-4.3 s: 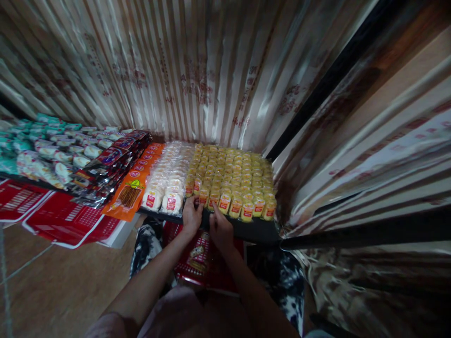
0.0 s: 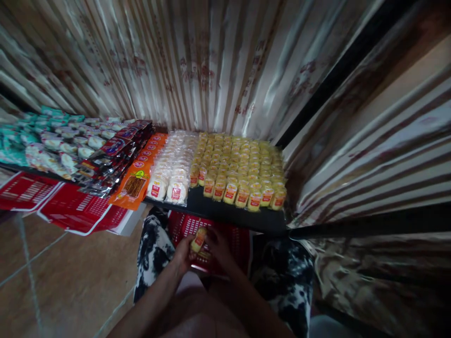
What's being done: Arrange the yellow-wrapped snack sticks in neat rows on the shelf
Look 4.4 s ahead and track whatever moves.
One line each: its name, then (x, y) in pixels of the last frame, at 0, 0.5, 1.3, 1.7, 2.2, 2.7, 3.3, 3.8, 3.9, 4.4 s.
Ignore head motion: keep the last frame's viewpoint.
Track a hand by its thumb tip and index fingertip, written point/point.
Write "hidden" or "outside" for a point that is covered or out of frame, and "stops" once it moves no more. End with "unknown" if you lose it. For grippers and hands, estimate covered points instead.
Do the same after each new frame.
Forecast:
yellow-wrapped snack stick: (199, 240) (204, 240) (198, 201) (195, 193) (199, 182) (201, 180) stops
left hand: (196, 237)/(200, 239) (205, 241)/(205, 234) (197, 212)/(191, 197) (197, 198)/(191, 188) (201, 188)/(192, 176) (202, 187)/(195, 173) (201, 187)/(197, 175) (202, 188)/(200, 176) (202, 188)/(198, 177) (200, 195)/(201, 180)
right hand: (206, 235)/(205, 229) (210, 240)/(208, 231) (202, 204)/(201, 197) (205, 199)/(204, 190) (210, 202)/(206, 190) (209, 203)/(207, 191) (210, 203)/(207, 191) (210, 203)/(208, 191) stops

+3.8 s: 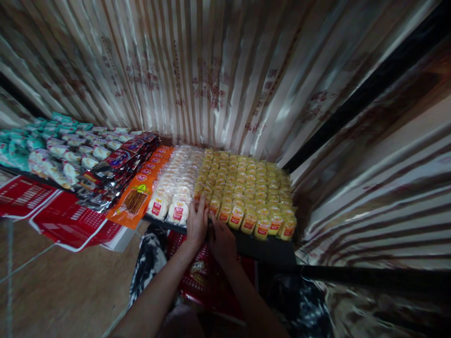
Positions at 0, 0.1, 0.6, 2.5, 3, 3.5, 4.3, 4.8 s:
yellow-wrapped snack stick: hidden hidden hidden hidden hidden (199, 263) (201, 262) (206, 252)
left hand: (205, 209)/(203, 196) (204, 210)/(201, 197) (202, 217)/(204, 200) (203, 255)/(200, 254) unknown

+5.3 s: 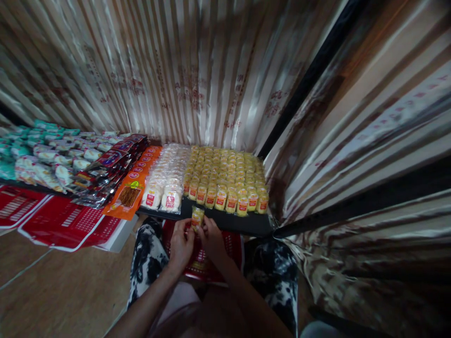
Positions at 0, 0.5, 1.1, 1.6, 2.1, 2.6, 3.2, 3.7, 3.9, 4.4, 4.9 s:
yellow-wrapped snack stick: (197, 217) (195, 208) (187, 196) stops
left hand: (189, 228)/(192, 222) (191, 225)/(192, 214) (187, 216)/(191, 205) (188, 213)/(191, 203) (190, 208)/(191, 200) (195, 210)/(195, 199) (201, 205)/(198, 196) (201, 205)/(203, 196) (199, 206)/(202, 197) (195, 213)/(197, 200) (191, 215)/(192, 199)
right hand: (199, 228)/(198, 219) (197, 217)/(200, 211) (191, 204)/(192, 201) (193, 206)/(189, 202) (194, 205)/(190, 198) (198, 207)/(194, 197) (214, 206)/(210, 196) (201, 200)/(197, 191) stops

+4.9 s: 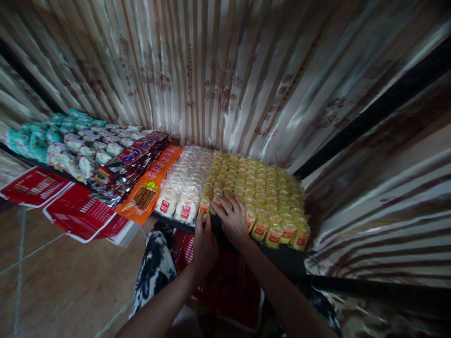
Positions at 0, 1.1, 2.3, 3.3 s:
left hand: (208, 233)/(211, 214) (206, 228)/(210, 210) (206, 225)/(208, 207) (210, 224)/(210, 207)

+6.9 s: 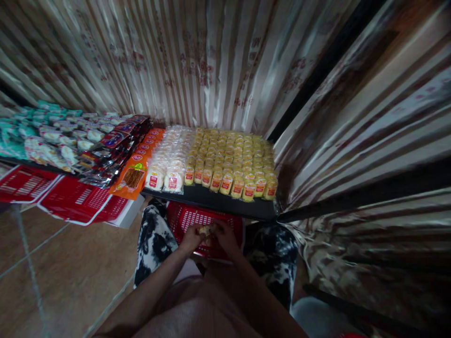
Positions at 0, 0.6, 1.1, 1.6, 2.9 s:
yellow-wrapped snack stick: (205, 230) (210, 228) (209, 229) (207, 222) (197, 177)
left hand: (204, 237)/(205, 230) (205, 242)/(209, 221) (204, 226)/(204, 229) (201, 225)/(200, 227) (200, 197)/(204, 182)
right hand: (215, 228)/(211, 222) (218, 225)/(213, 219) (216, 220)/(210, 226) (211, 219)/(212, 215) (201, 180)/(203, 168)

